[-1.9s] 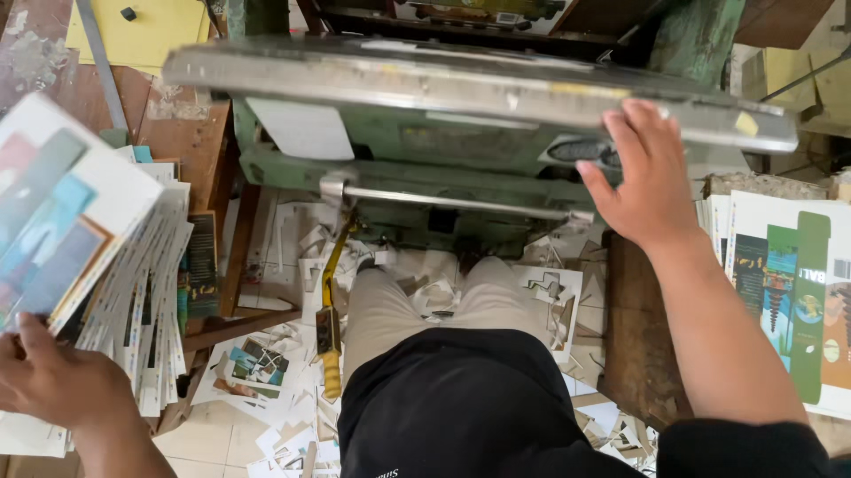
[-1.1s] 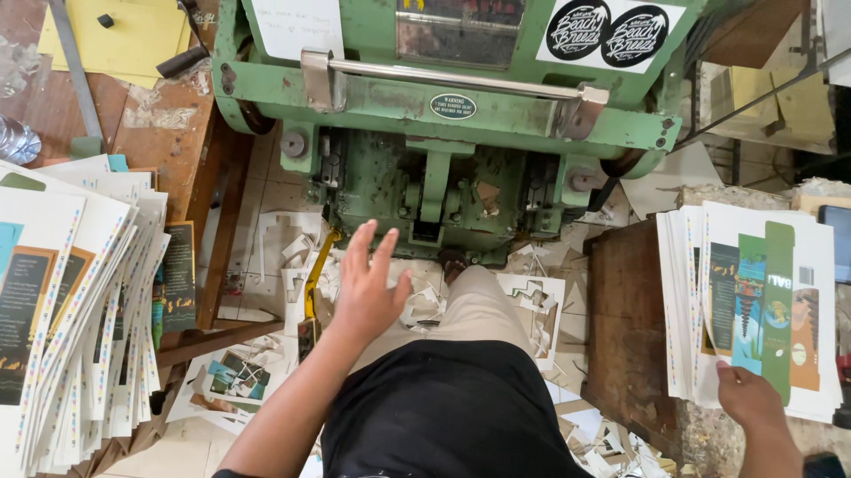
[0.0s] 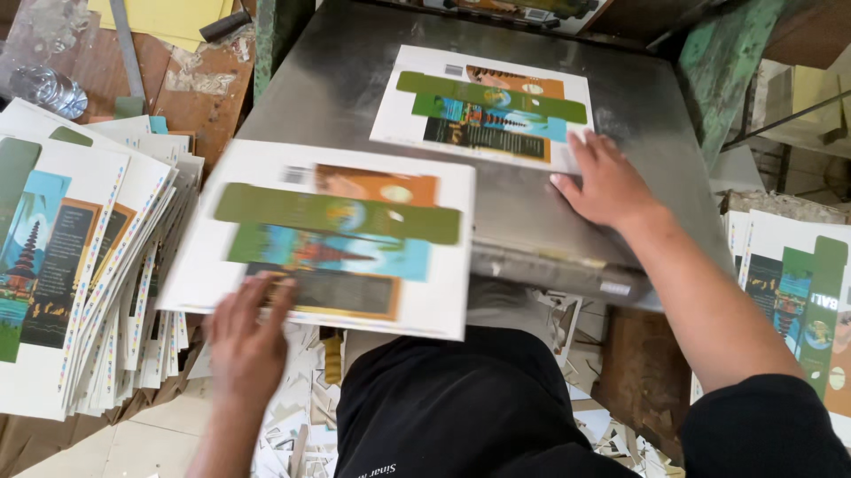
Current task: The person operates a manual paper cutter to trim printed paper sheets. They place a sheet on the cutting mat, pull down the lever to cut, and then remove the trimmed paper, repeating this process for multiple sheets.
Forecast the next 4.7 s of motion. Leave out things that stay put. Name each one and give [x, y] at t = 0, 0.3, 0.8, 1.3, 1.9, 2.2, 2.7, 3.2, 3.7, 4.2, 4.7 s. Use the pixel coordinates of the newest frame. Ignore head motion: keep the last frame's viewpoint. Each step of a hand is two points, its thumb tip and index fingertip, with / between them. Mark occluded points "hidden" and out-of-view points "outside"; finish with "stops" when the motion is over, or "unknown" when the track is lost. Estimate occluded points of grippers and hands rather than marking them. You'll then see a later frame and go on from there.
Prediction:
printed packaging sheet: [326, 236] [54, 217] [67, 255] [67, 255] [67, 255] [67, 255] hidden hidden hidden hidden hidden
printed packaging sheet: [484, 109] hidden hidden hidden [433, 250] [313, 235] [47, 247] [47, 250] [47, 250] [47, 250] hidden
printed packaging sheet: [802, 305] [802, 305] [809, 329] [799, 326] [494, 149] [482, 96] [482, 94] [481, 92] [481, 89] [402, 250] [29, 257]
printed packaging sheet: hidden hidden hidden hidden [765, 284] [765, 284] [802, 324] [797, 324] [843, 237] [477, 122] hidden
left hand: [267, 334]/[290, 290] [54, 311]/[40, 295] [294, 254]/[254, 227] [475, 243]/[473, 203] [400, 317]/[400, 287] [240, 329]/[257, 304] [84, 318]/[33, 322] [358, 236]/[325, 193] [468, 185]/[458, 144] [346, 324]/[364, 298] [72, 326]/[32, 321]
right hand: [558, 184]/[574, 139] [637, 201]/[671, 156] [718, 386]/[741, 397] [847, 416]/[835, 437] [565, 235]/[575, 215] [562, 156]/[586, 108] [720, 296]/[757, 296] [737, 388]/[745, 395] [820, 375]/[829, 352] [556, 201]/[552, 183] [672, 222]/[702, 195]

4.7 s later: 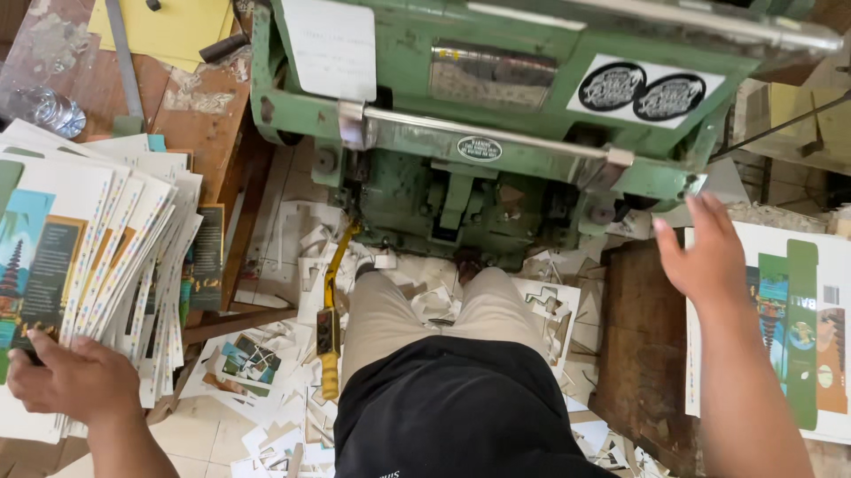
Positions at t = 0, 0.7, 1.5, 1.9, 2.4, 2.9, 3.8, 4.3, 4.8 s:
printed packaging sheet: [33, 272] [74, 270] [74, 270] hidden hidden hidden hidden hidden hidden
printed packaging sheet: hidden hidden [478, 157] [499, 146] [478, 246] [470, 281] [535, 270] [542, 271] [240, 165]
left hand: [73, 341]/[33, 336] [416, 253]/[391, 207] [403, 340]/[396, 321] [456, 220]/[445, 165] [404, 312]/[426, 292] [413, 383]/[399, 340] [347, 323]/[346, 308] [344, 348]/[347, 329] [99, 337]/[92, 332]
right hand: [663, 230]/[691, 204] [741, 398]/[738, 401] [710, 403]/[740, 401] [707, 399]/[744, 398] [733, 376]/[756, 387] [588, 334]/[593, 307] [711, 378]/[740, 347] [736, 374]/[764, 337] unknown

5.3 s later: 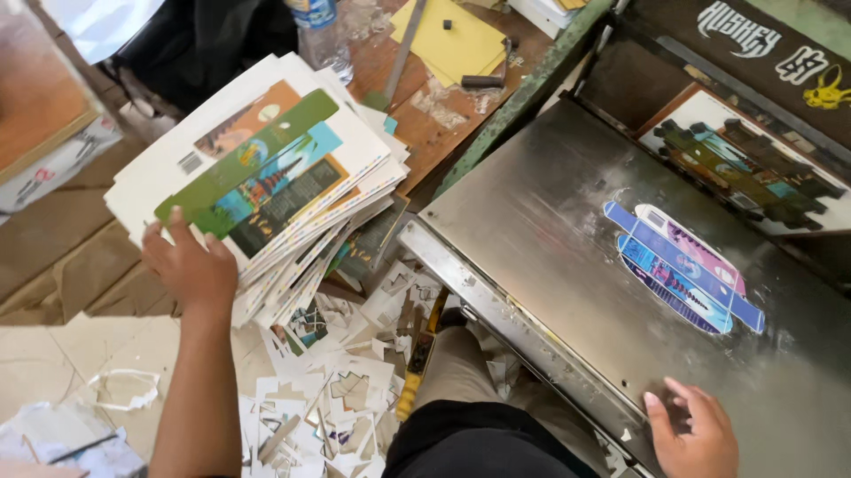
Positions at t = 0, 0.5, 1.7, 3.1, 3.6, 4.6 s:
left hand: [217, 247]/[181, 221] [515, 249]/[515, 219] outside outside outside outside
right hand: [655, 404]/[670, 387] [646, 390]/[665, 377] outside outside outside outside

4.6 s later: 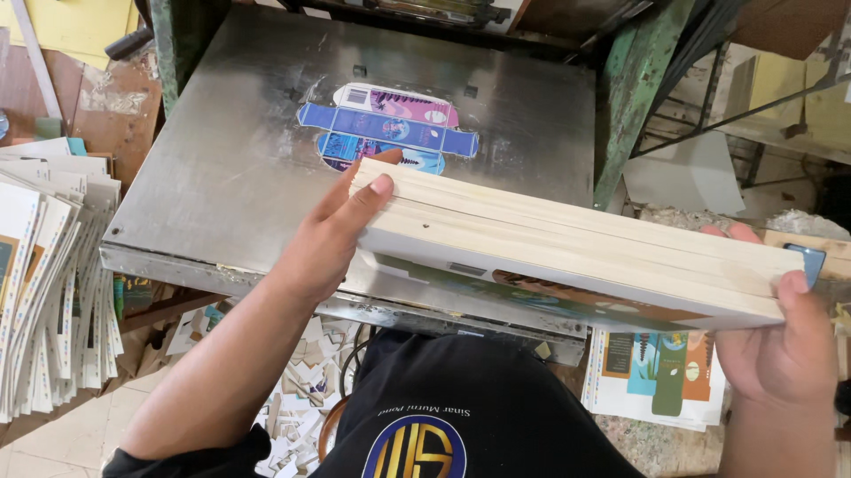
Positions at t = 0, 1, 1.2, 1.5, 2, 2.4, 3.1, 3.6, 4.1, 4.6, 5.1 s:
thick stack of printed sheets: [572, 259] [556, 257] [533, 253] [531, 241] [522, 226] [546, 241] [545, 234] [543, 230] [542, 221] [533, 236] [529, 226]
left hand: [385, 188]/[401, 164] [314, 218]/[346, 196] [349, 189]/[380, 162] [391, 261]/[386, 155] [400, 233]/[396, 166] [382, 277]/[386, 154] [359, 255]/[385, 154] [342, 204]/[342, 157] [337, 207]/[340, 160] [332, 226]/[348, 219] [289, 187]/[355, 159]
right hand: [794, 283]/[737, 241] [794, 306]/[740, 251] [748, 287]/[715, 238] [673, 318]/[719, 238] [681, 288]/[720, 217] [716, 359]/[761, 215] [733, 343]/[748, 204] [764, 232]/[709, 208] [734, 234]/[692, 201] [722, 248]/[693, 215] [804, 302]/[719, 203]

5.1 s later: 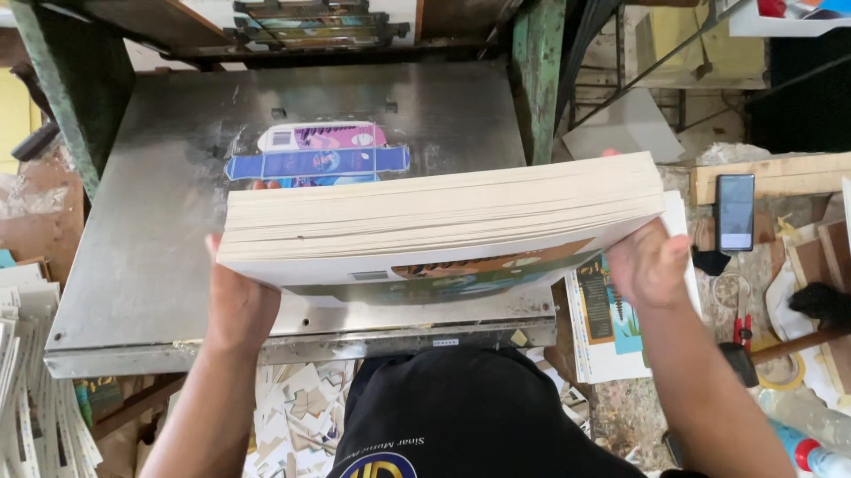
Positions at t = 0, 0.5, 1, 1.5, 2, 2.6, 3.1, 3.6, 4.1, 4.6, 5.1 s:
thick stack of printed sheets: [443, 228] [437, 222] [476, 224] [695, 288] [673, 278] [660, 279] [671, 281] [662, 271] [662, 271] [660, 265] [657, 261]
left hand: [204, 249]/[268, 205] [317, 298]/[285, 221] [360, 271]/[318, 224] [735, 246]/[687, 192] [700, 225]/[679, 192] [612, 264]/[569, 240] [634, 265]/[586, 238] [621, 257]/[579, 241] [618, 255]/[576, 240] [604, 244]/[565, 232] [598, 237]/[558, 224]
right hand: [688, 238]/[609, 163] [610, 271]/[581, 222] [648, 258]/[671, 209] [758, 370]/[733, 372] [713, 345]/[692, 358] [717, 352]/[699, 356] [714, 348]/[708, 361] [712, 343]/[702, 361] [710, 346]/[713, 370] [715, 340]/[719, 367] [721, 345]/[714, 368]

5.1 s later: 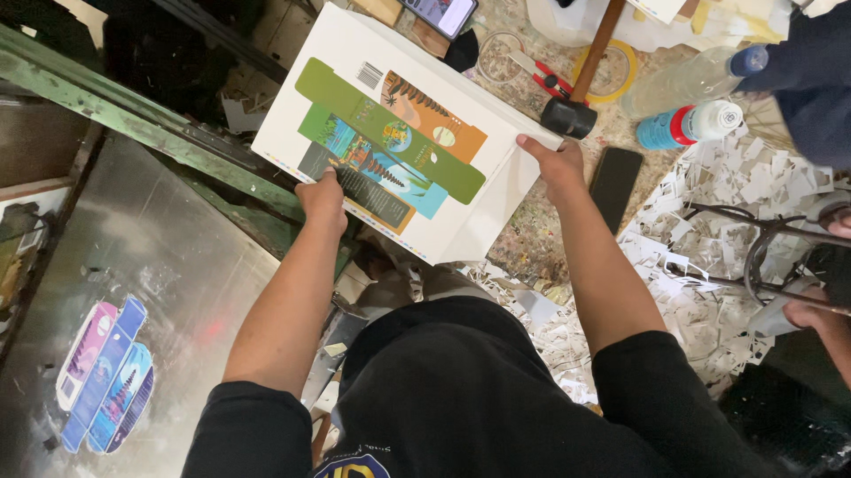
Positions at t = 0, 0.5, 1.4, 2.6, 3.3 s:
thick stack of printed sheets: [396, 135] [409, 132] [397, 135] [404, 127] [437, 154]
left hand: [333, 176]/[307, 196] [341, 180]/[315, 198] [330, 170]/[306, 193] [330, 179]/[317, 210] [382, 225]/[401, 234]
right hand: [514, 141]/[542, 153] [525, 142]/[559, 153] [473, 172]/[535, 153] [479, 149]/[516, 117] [476, 165]/[520, 113]

